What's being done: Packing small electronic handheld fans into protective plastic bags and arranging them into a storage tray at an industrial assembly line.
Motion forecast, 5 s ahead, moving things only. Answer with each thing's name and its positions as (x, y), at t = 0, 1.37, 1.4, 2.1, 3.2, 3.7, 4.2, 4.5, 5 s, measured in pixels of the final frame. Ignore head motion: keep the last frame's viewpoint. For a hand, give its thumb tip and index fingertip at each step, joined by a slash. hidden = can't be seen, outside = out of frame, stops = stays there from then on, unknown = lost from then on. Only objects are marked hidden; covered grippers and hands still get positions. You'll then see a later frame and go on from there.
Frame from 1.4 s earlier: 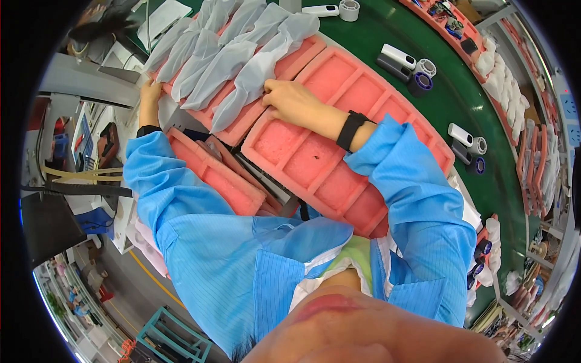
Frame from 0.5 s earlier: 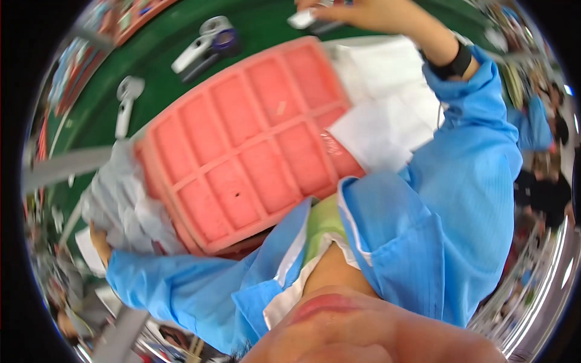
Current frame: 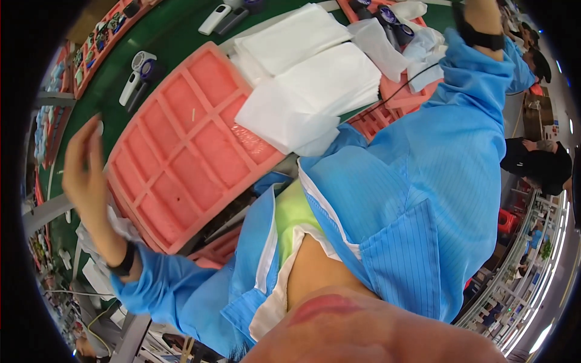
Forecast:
dark gray and purple fan: (236, 16) (236, 16) (236, 16) (236, 8) outside outside outside outside (126, 61)
translucent white plastic bag: (286, 118) (269, 41) (266, 45) (252, 46) outside outside outside outside (161, 45)
left hand: (96, 137)/(95, 120) (222, 60)/(217, 60) (222, 61)/(217, 60) (286, 39)/(278, 38) (209, 5)/(213, 2) (260, 17)/(264, 6) (249, 23)/outside (250, 9)/outside (167, 26)/(159, 28)
right hand: outside (283, 23)/(280, 14) (280, 26)/(277, 16) (238, 21)/(236, 6) (251, 27)/outside (251, 13)/outside (255, 28)/outside (247, 21)/outside (229, 53)/(219, 53)

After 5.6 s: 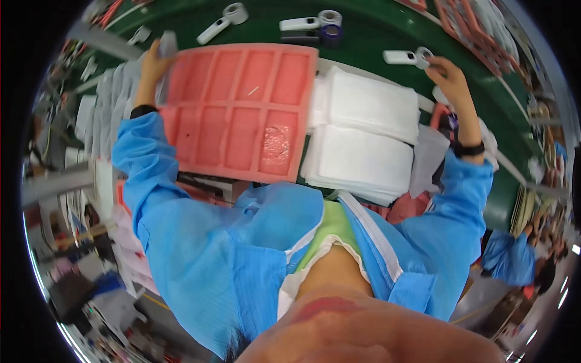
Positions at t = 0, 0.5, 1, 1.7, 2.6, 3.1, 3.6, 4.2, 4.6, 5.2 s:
dark gray and purple fan: (166, 65) (178, 70) stops
white handheld fan: (407, 57) (393, 53) (434, 66) (449, 84) (424, 69) (420, 50) (392, 54) (454, 74) stops
white handheld fan: (310, 22) (310, 22) (310, 22) (310, 22) (310, 22) hidden hidden (354, 33) (360, 33) (477, 109)
translucent white plastic bag: (166, 65) (178, 70) stops
translucent white plastic bag: hidden (375, 103) (383, 110) (414, 64) (421, 69) (418, 49) (391, 54) (454, 74) stops
translucent white plastic bag: hidden hidden hidden hidden hidden hidden (361, 101) (361, 101) (353, 85) (405, 100)
left hand: (177, 53)/(159, 40) (356, 79)/(361, 69) (397, 108)/(392, 100) (389, 47)/(389, 46) (404, 78)/(421, 56) (406, 67)/(398, 38) (368, 40)/(362, 30) (392, 109)/(392, 98) (388, 99)/(388, 91) (397, 85)/(394, 83)
right hand: (426, 71)/(426, 59) (406, 56)/(409, 47) (446, 59)/(457, 53) (422, 91)/(442, 64) (401, 74)/(426, 51) (399, 75)/(419, 56) (378, 75)/(378, 72) (365, 34)/(365, 31) (363, 40)/(374, 38) (486, 111)/(499, 91)

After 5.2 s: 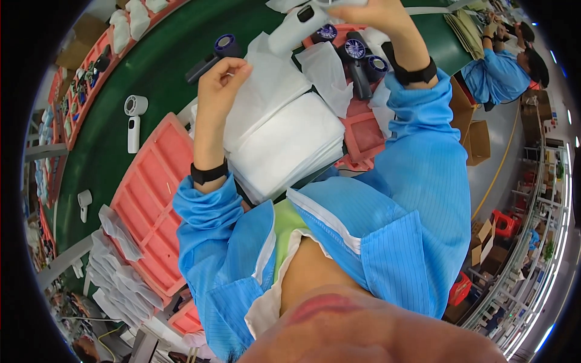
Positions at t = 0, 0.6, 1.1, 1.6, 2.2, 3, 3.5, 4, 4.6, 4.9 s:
white handheld fan: (304, 23) (248, 68) (247, 36) (217, 64) (208, 46) outside stops
white handheld fan: (134, 123) (134, 123) (134, 123) (134, 123) (134, 123) (179, 68) (214, 52) (316, 30) (282, 59) (261, 72)
translucent white plastic bag: (261, 77) (210, 65) (241, 40) (215, 65) (207, 47) outside stops
translucent white plastic bag: hidden hidden hidden hidden (249, 98) (249, 98) (272, 88) (264, 81) (228, 58) (202, 62)
left hand: (250, 67)/(248, 67) (195, 63)/(197, 57) (252, 69)/(226, 34) (195, 88)/(178, 57) (172, 56)/(166, 58) (190, 81)/(179, 70) (284, 75)/(272, 69) (251, 64)/(249, 64) (208, 70)/(213, 71) (215, 75)/(216, 70)
right hand: (328, 5)/outside (253, 82)/(222, 52) (237, 50)/(244, 11) (251, 105)/(241, 71) (231, 72)/(231, 65) (217, 45)/(214, 15) outside (310, 36)/(314, 3) (268, 66)/(263, 34) (243, 87)/(229, 47)

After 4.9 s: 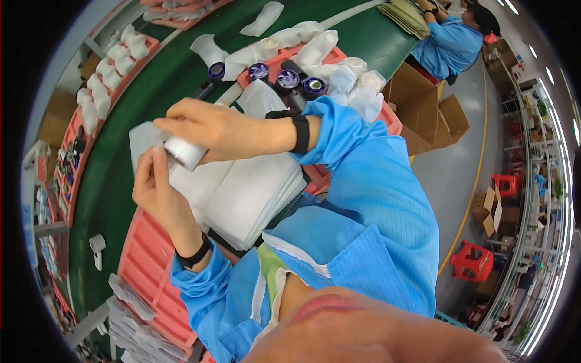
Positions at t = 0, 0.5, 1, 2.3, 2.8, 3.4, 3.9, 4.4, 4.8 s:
white handheld fan: (182, 150) (189, 120) (148, 153) (140, 122) (156, 137) stops
dark gray and purple fan: (210, 82) (210, 82) (210, 82) (204, 84) (199, 79) (240, 116) (307, 217) (354, 242) (304, 279)
translucent white plastic bag: (148, 145) (185, 122) (159, 140) (140, 121) (156, 137) stops
translucent white plastic bag: hidden hidden hidden (216, 147) (225, 139) (211, 167) (249, 253) (296, 282) (278, 297)
left hand: (164, 150)/(164, 145) (194, 142)/(174, 125) (195, 147)/(152, 135) (169, 107)/(152, 97) (226, 121)/(219, 121) (195, 162)/(195, 160) (220, 241)/(221, 235) (263, 267)/(262, 260) (239, 278)/(240, 271)
right hand: (190, 153)/(162, 128) (187, 138)/(174, 93) (201, 137)/(187, 116) (220, 78)/(211, 65) (206, 54)/(209, 26) (261, 136)/(230, 85) (329, 259)/(340, 232) (372, 278)/(398, 258) (303, 274)/(303, 277)

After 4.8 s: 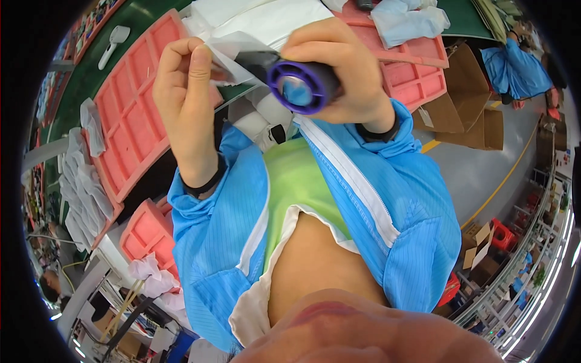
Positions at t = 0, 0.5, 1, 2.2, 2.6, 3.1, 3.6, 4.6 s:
dark gray and purple fan: (286, 78) (217, 26) outside (168, 37) (107, 91) (99, 89) stops
translucent white plastic bag: (236, 56) (211, 27) outside (172, 38) (108, 92) (99, 89) stops
translucent white plastic bag: outside outside outside outside outside outside (331, 5) outside
left hand: (206, 44)/(213, 45) (193, 28)/(190, 13) (233, 11)/outside (169, 34)/(162, 32) (109, 86)/(99, 85) (173, 13)/(173, 2) outside outside
right hand: (286, 89)/(290, 49) (236, 52)/(215, 10) (227, 12)/outside (224, 61)/(215, 42) outside outside outside outside

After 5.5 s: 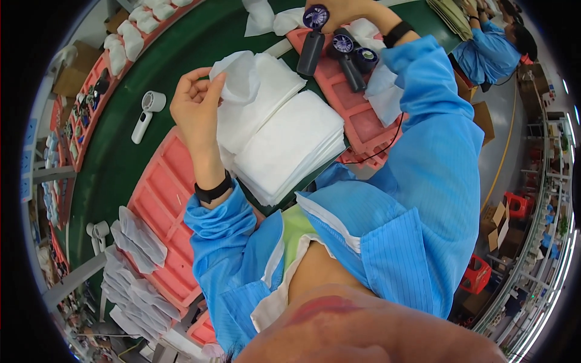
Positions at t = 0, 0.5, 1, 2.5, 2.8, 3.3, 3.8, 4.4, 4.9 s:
dark gray and purple fan: (313, 36) (273, 47) (232, 78) (225, 80) (216, 69) (215, 96) (143, 187) (142, 206) (142, 206)
white handheld fan: (147, 115) (147, 115) (147, 115) (147, 115) (147, 115) (147, 115) (147, 115) (188, 72) (209, 37)
translucent white plastic bag: (236, 78) (236, 80) (183, 81) (230, 67) (220, 61) (214, 97) (143, 188) (142, 206) (142, 206)
left hand: (222, 73)/(213, 72) (220, 72)/(214, 72) (178, 83)/(174, 82) (221, 105)/(185, 76) (242, 86)/(210, 81) (154, 84)/(150, 81) (149, 167)/(114, 160) (168, 133)/(159, 112) (272, 80)/(265, 77)
right hand: (328, 34)/(310, 11) (283, 60)/(279, 9) (237, 96)/(222, 57) (255, 105)/(232, 73) (247, 85)/(230, 56) (246, 101)/(233, 92) (201, 85)/(185, 67) (195, 71)/(193, 50) (220, 15)/outside

